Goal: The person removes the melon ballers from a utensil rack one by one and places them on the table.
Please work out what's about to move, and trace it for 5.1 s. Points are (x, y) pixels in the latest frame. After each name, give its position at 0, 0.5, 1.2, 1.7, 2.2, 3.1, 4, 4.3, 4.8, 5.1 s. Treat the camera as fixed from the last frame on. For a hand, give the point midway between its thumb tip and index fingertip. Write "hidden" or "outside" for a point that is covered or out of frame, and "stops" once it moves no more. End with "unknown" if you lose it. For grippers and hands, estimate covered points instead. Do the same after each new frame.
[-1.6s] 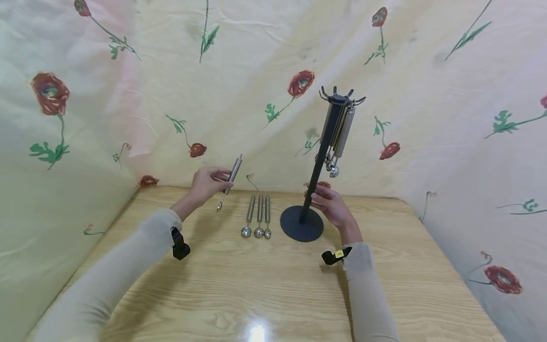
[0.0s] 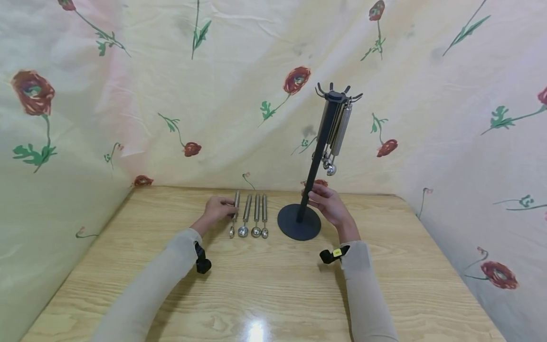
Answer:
left hand: (245, 207) (247, 209) (245, 208) (243, 207) (244, 187) (316, 138) (333, 144) (331, 143) stops

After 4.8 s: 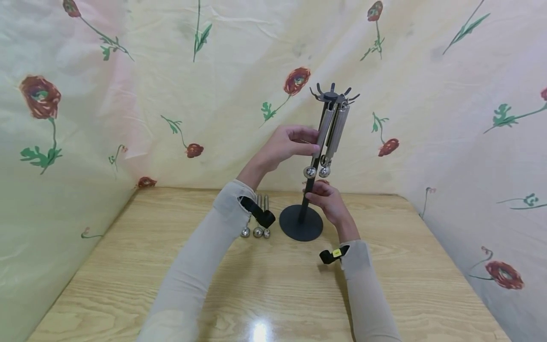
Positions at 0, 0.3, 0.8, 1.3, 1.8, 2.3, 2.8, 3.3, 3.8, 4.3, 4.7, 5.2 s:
round steel melon baller: (320, 139) (324, 137) (320, 141) (274, 160) (240, 179) (226, 196) (224, 208) (225, 213) stops
left hand: (329, 142) (332, 139) (327, 144) (283, 161) (248, 178) (235, 192) (234, 202) (234, 208) stops

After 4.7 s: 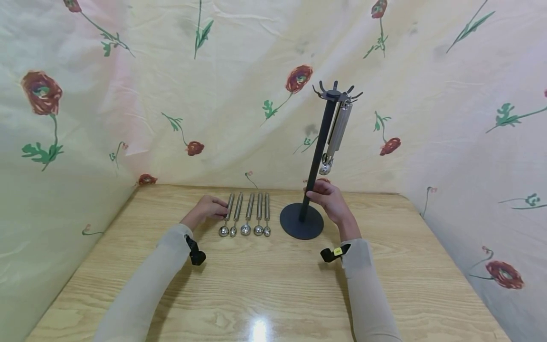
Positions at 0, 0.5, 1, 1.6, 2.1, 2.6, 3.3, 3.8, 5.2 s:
round steel melon baller: (334, 138) (334, 138) (334, 138) (334, 138) (334, 138) (326, 138) (328, 139) (327, 141) (282, 162)
left hand: (238, 210) (237, 208) (237, 194) (284, 156) (318, 138) (330, 135) (333, 136) (333, 136) (289, 158)

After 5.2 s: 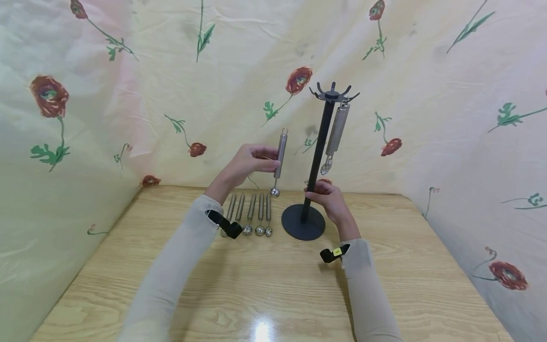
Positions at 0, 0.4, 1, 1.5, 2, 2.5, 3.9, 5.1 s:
round steel melon baller: (279, 162) (257, 177) (230, 196) (217, 205) (217, 209) (217, 211) stops
left hand: (289, 159) (266, 173) (239, 190) (228, 198) (227, 200) (227, 203) (227, 206) (229, 178)

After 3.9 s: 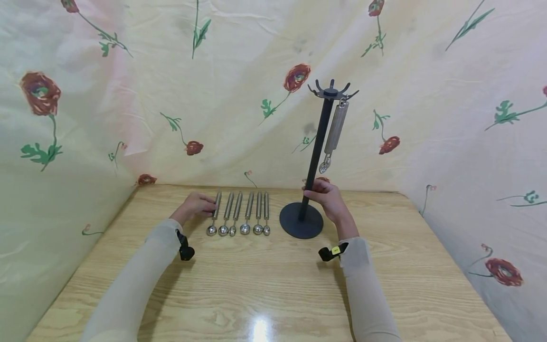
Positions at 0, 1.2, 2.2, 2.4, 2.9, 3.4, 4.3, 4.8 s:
fluted steel melon baller: (333, 137) (333, 137) (333, 137) (333, 137) (324, 139) (325, 140) (327, 139) (308, 147)
left hand: (225, 205) (226, 177) (313, 131) (324, 128) (332, 132) (334, 138) (335, 135) (317, 146)

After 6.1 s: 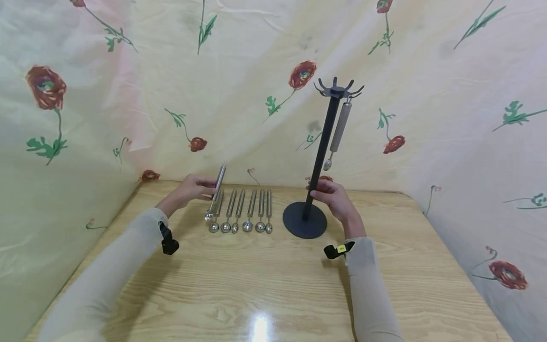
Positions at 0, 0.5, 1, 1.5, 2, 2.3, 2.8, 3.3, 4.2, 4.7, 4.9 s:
fluted steel melon baller: (216, 193) (206, 202) (205, 205) (206, 208) (206, 209) (207, 209) (208, 210) (205, 210) (206, 210) hidden hidden
left hand: (226, 187) (217, 195) (215, 198) (215, 202) (216, 202) (217, 203) (217, 204) (215, 204) (235, 167) (282, 138) (300, 132)

